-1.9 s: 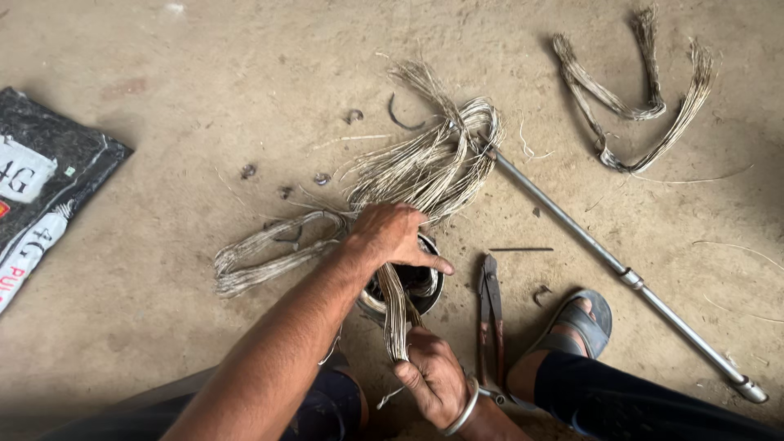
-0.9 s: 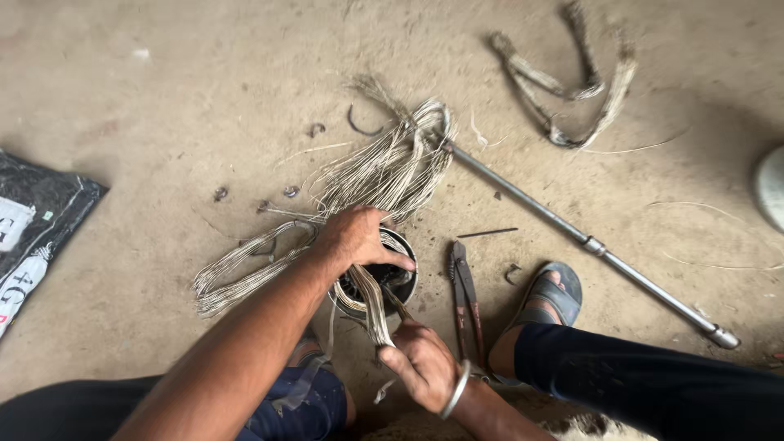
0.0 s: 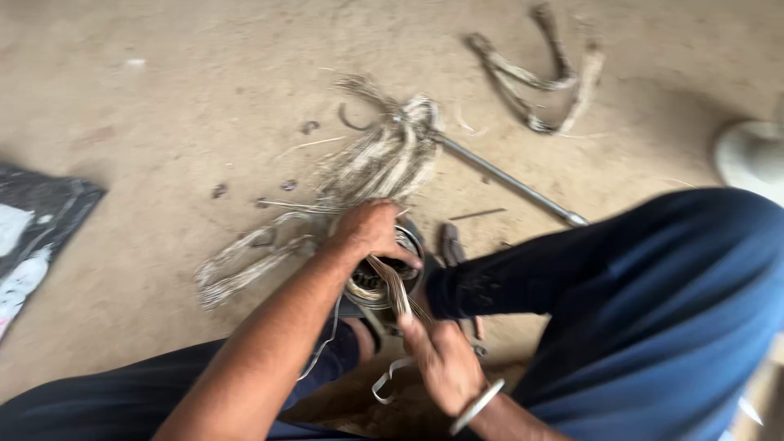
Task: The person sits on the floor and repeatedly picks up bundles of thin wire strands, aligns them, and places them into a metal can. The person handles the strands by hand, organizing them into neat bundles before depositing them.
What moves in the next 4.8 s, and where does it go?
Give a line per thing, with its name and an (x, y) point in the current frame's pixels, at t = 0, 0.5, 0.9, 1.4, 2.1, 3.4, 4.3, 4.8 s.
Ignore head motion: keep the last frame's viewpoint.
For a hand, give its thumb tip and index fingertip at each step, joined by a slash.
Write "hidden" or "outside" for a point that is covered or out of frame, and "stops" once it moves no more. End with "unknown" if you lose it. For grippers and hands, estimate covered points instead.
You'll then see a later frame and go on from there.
U-folded bundle of silver wire strands: (397, 292) (635, 223) outside (409, 96) (388, 96) (396, 46) (405, 58) (402, 62)
left hand: (419, 273)/(387, 222) (368, 212)/(334, 182) (359, 206)/(330, 179) (331, 87)/(323, 46) (400, 97)/(412, 98) (366, 38)/(368, 34) (379, 51)/(381, 63) (384, 54)/(385, 70)
right hand: (405, 321)/(422, 361) (619, 126)/(607, 224) outside outside/(481, 88) outside (416, 88)/(409, 90) (422, 91)/(416, 99) (420, 96)/(416, 102)

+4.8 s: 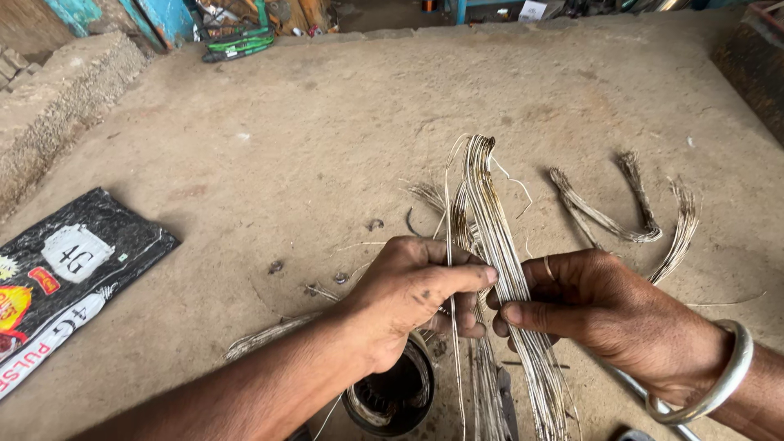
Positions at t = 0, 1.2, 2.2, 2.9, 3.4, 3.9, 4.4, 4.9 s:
right hand: (514, 316)/(506, 311) (525, 315)/(520, 310) (496, 308)/(498, 305) stops

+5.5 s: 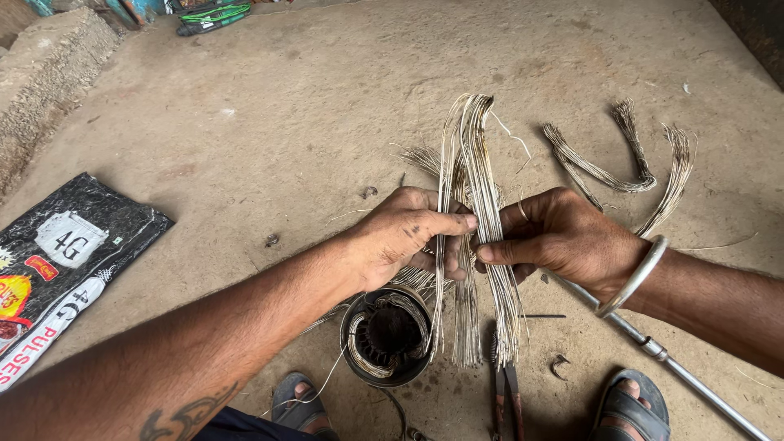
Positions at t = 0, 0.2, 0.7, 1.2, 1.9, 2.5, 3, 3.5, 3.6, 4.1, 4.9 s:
right hand: (485, 252)/(488, 254) (485, 252)/(489, 254) (483, 252)/(482, 250) (483, 254)/(484, 254) (483, 259)/(497, 263) (484, 257)/(501, 264) (484, 260)/(493, 259) stops

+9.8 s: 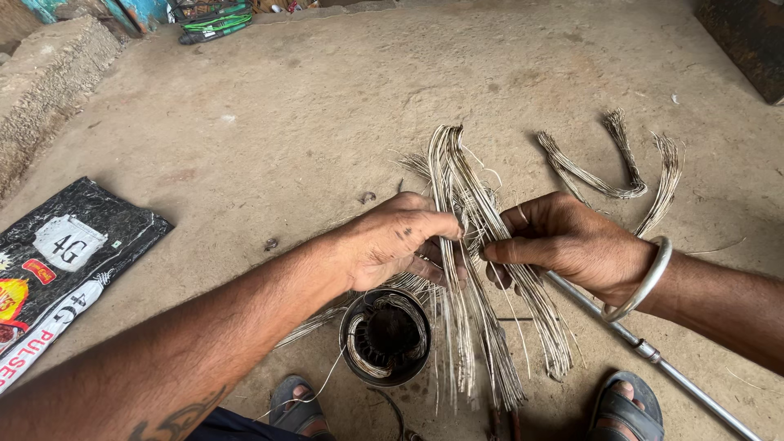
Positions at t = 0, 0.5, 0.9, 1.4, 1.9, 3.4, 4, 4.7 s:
left hand: (461, 234)/(460, 240) (472, 230)/(465, 234) (467, 227)/(464, 233) (468, 227)/(457, 225) (462, 224)/(464, 232) (476, 228)/(466, 239) (473, 230)/(470, 236) (467, 222)/(467, 234)

